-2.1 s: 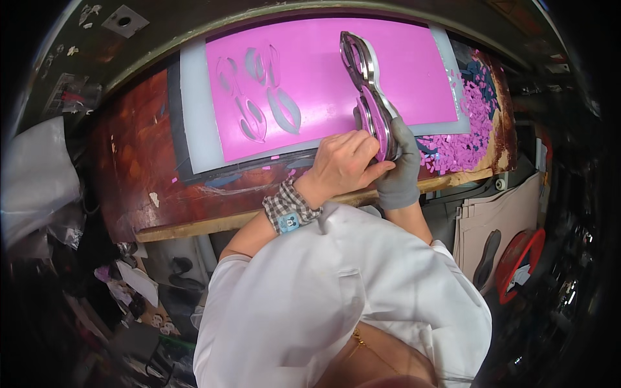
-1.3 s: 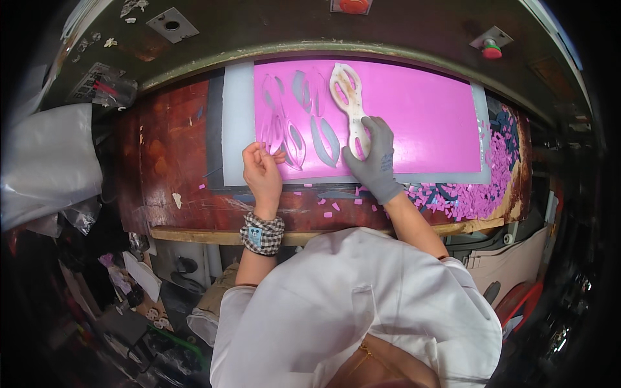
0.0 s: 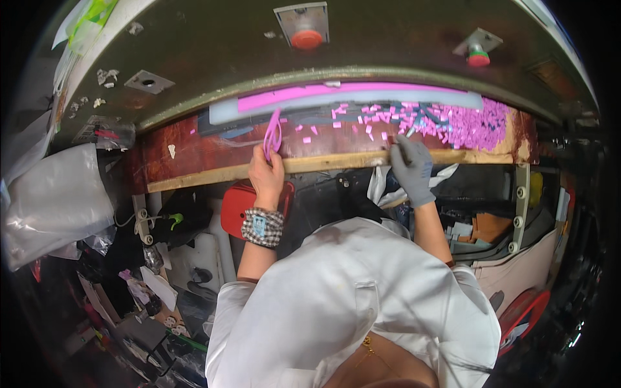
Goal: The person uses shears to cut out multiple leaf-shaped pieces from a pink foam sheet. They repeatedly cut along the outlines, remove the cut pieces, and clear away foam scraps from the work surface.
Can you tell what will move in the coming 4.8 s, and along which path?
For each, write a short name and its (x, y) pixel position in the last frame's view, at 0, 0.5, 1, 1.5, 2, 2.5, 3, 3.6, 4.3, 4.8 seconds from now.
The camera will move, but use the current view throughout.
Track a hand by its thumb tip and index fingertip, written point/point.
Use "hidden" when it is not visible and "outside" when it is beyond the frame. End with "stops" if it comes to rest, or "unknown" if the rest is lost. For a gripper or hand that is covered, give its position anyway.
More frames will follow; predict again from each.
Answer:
figure-eight metal cutting die: hidden (325, 97) (361, 141) (464, 211) (463, 210) (354, 138) (353, 72) (353, 72) (353, 72) (332, 6)
bunch of pink cut-out pieces: (273, 134) (259, 169) (278, 164) (254, 171) (404, 209) (248, 189) (272, 174) (265, 124) (243, 129) (248, 79)
red-brown wooden sliding table: (335, 136) (334, 159) (327, 183) (327, 183) (327, 183) (327, 183) (332, 162) (344, 135) (372, 129) (325, 93)
left hand: (271, 150)/(267, 147) (264, 178)/(262, 174) (280, 181)/(274, 174) (261, 182)/(260, 179) (403, 225)/(409, 217) (242, 205)/(245, 203) (267, 189)/(266, 188) (260, 138)/(258, 137) (243, 138)/(241, 132) (244, 56)/(247, 58)
right hand: (401, 140)/(401, 134) (372, 130)/(385, 106) (384, 167)/(388, 140) (461, 230)/(474, 210) (454, 236)/(474, 213) (355, 159)/(371, 137) (401, 102)/(422, 87) (455, 43)/(501, 54) (352, 145)/(357, 140) (297, 50)/(317, 25)

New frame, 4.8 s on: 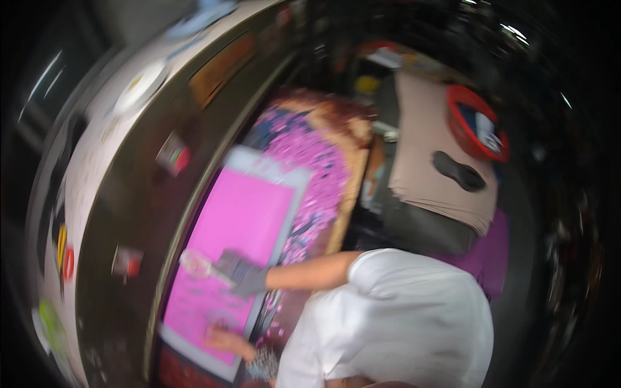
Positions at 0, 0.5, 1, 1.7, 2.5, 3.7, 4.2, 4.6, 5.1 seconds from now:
figure-eight metal cutting die: (209, 269) (241, 203) (332, 162) (274, 165) (215, 226) hidden (197, 233) (219, 218) (304, 147)
bunch of pink cut-out pieces: (233, 338) (200, 315) (189, 305) (239, 267) (194, 309) (197, 285) (195, 310) (211, 286) (205, 298)
red-brown wooden sliding table: (267, 247) (267, 247) (267, 247) (267, 247) (249, 278) (226, 249) (262, 276) stops
left hand: (208, 327)/(208, 323) (211, 319)/(208, 319) (195, 308)/(193, 306) (235, 269)/(237, 262) (201, 316)/(200, 314) (201, 295)/(200, 296) (200, 315)/(197, 313) (221, 296)/(216, 295) (206, 305)/(204, 302)
right hand: (226, 295)/(209, 268) (268, 199)/(267, 183) (358, 156)/(336, 162) (303, 188)/(295, 169) (234, 220)/(234, 195) (239, 228)/(233, 222) (224, 249)/(208, 228) (240, 215)/(236, 202) (332, 154)/(320, 145)

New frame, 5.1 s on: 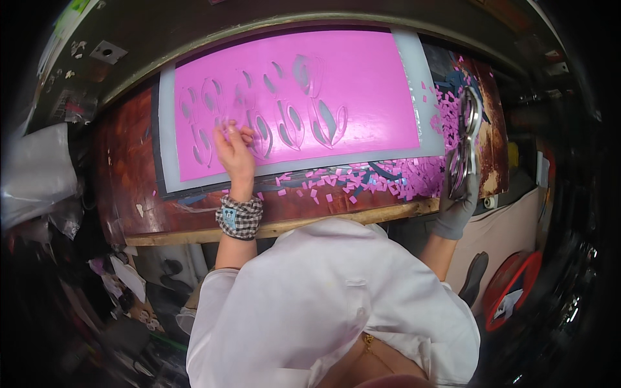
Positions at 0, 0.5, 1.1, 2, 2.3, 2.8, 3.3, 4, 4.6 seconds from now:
figure-eight metal cutting die: (467, 141) (450, 160) (358, 89) (347, 98) (347, 98) (347, 98) (347, 98) (403, 139) (456, 162)
pink foam sheet: (294, 100) (294, 100) (294, 100) (294, 100) (294, 100) (294, 100) (294, 100) (311, 150) (285, 98)
bunch of pink cut-out pieces: (236, 116) (287, 113) (286, 113) hidden hidden hidden hidden hidden hidden
red-brown wooden sliding table: (296, 150) (296, 150) (296, 150) (300, 182) (303, 187) (311, 181) (318, 174) (298, 137) (298, 137)
left hand: (231, 124)/(232, 120) (332, 132)/(330, 114) (324, 130)/(325, 114) (276, 197)/(280, 187) (276, 188)/(282, 178) (281, 181)/(282, 173) (283, 199)/(281, 197) (321, 189)/(324, 165) (277, 129)/(276, 109)
right hand: (473, 176)/(472, 155) (469, 191)/(447, 167) (356, 126)/(371, 97) (367, 116)/(399, 100) (406, 65)/(457, 62) (380, 141)/(405, 131) (363, 174)/(366, 165) (418, 174)/(422, 162) (436, 178)/(436, 164)

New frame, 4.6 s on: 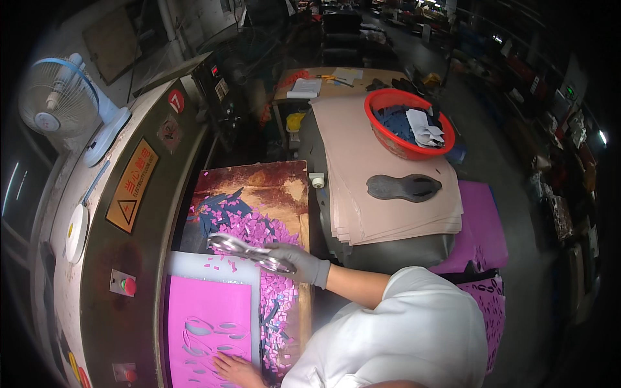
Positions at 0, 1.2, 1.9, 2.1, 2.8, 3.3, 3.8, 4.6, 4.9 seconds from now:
figure-eight metal cutting die: (250, 252) (259, 281) (286, 273) (281, 269) (191, 308) (181, 315) stops
pink foam sheet: (209, 344) (200, 353) stops
red-brown wooden sliding table: (247, 301) (247, 301) (247, 301) (247, 301) (247, 301) (249, 357) (261, 365) (252, 353) (244, 347)
left hand: (232, 357)/(217, 354) (245, 295)/(233, 284) (199, 337)/(191, 332) (182, 324)/(173, 322) (205, 339)/(202, 337) (275, 384)/(270, 381) (266, 380)/(261, 376) (253, 376)/(250, 376) (258, 380)/(256, 382)
right hand: (269, 256)/(261, 249) (260, 302)/(254, 299) (317, 252)/(299, 262) (308, 252)/(296, 258) (228, 301)/(212, 278) (231, 291)/(224, 267) (197, 258)/(194, 231) (258, 314)/(253, 306) (257, 319)/(254, 317)

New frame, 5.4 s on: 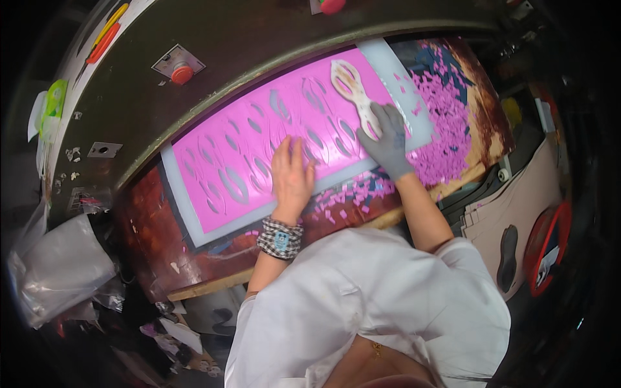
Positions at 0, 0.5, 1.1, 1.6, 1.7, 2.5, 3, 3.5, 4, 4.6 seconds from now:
figure-eight metal cutting die: (357, 98) (493, 132) (423, 147) (417, 137) (430, 121) stops
pink foam sheet: (286, 134) (294, 150) (299, 154) (299, 154) (299, 154) (298, 151) (293, 147) (291, 147) (284, 153) (289, 151)
bunch of pink cut-out pieces: hidden (284, 186) (284, 186) (284, 186) (284, 186) (346, 167) (339, 155) (236, 147) (282, 162) (317, 161)
left hand: (308, 164)/(302, 146) (317, 194)/(316, 172) (423, 201)/(413, 195) (362, 167)/(356, 169) (320, 160)/(326, 164) (357, 180)/(352, 164) (337, 160)/(339, 156) (242, 153)/(238, 152) (285, 180)/(285, 168) (313, 169)/(311, 156)
right hand: (363, 125)/(378, 99) (487, 145)/(484, 137) (434, 163)/(421, 148) (435, 150)/(425, 139) (433, 144)/(434, 130) (369, 171)/(354, 169) (348, 166)/(341, 163) (355, 174)/(348, 173) (341, 181)/(330, 176) (326, 177)/(318, 168)

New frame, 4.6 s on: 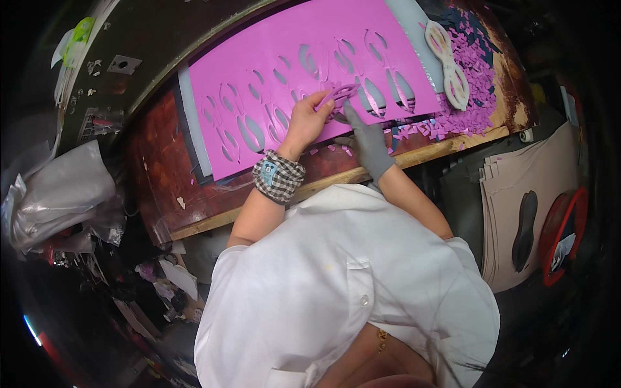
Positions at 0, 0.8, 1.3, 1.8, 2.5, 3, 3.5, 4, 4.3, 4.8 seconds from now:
pink foam sheet: (310, 82) (308, 82) (308, 79) (303, 81) (299, 79) (300, 79) (288, 84) (278, 82) (280, 79) (284, 80)
bunch of pink cut-out pieces: (339, 95) (313, 107) (308, 99) (288, 119) (279, 112) (250, 111) (170, 163) stops
left hand: (333, 102)/(333, 93) (317, 119)/(313, 105) (305, 106)/(307, 103) (283, 126)/(279, 114) (275, 119)/(280, 119) (225, 107)/(235, 114) (190, 162)/(184, 161) (243, 143)/(244, 138) (240, 140)/(242, 135) (236, 138)/(242, 136)
right hand: (346, 110)/(340, 105) (333, 117)/(321, 115) (311, 113)/(312, 115) (308, 130)/(300, 130) (290, 121)/(290, 122) (296, 127)/(298, 126) (277, 154)/(273, 159) (256, 145)/(252, 147) (249, 144)/(248, 144) (246, 143)/(246, 145)

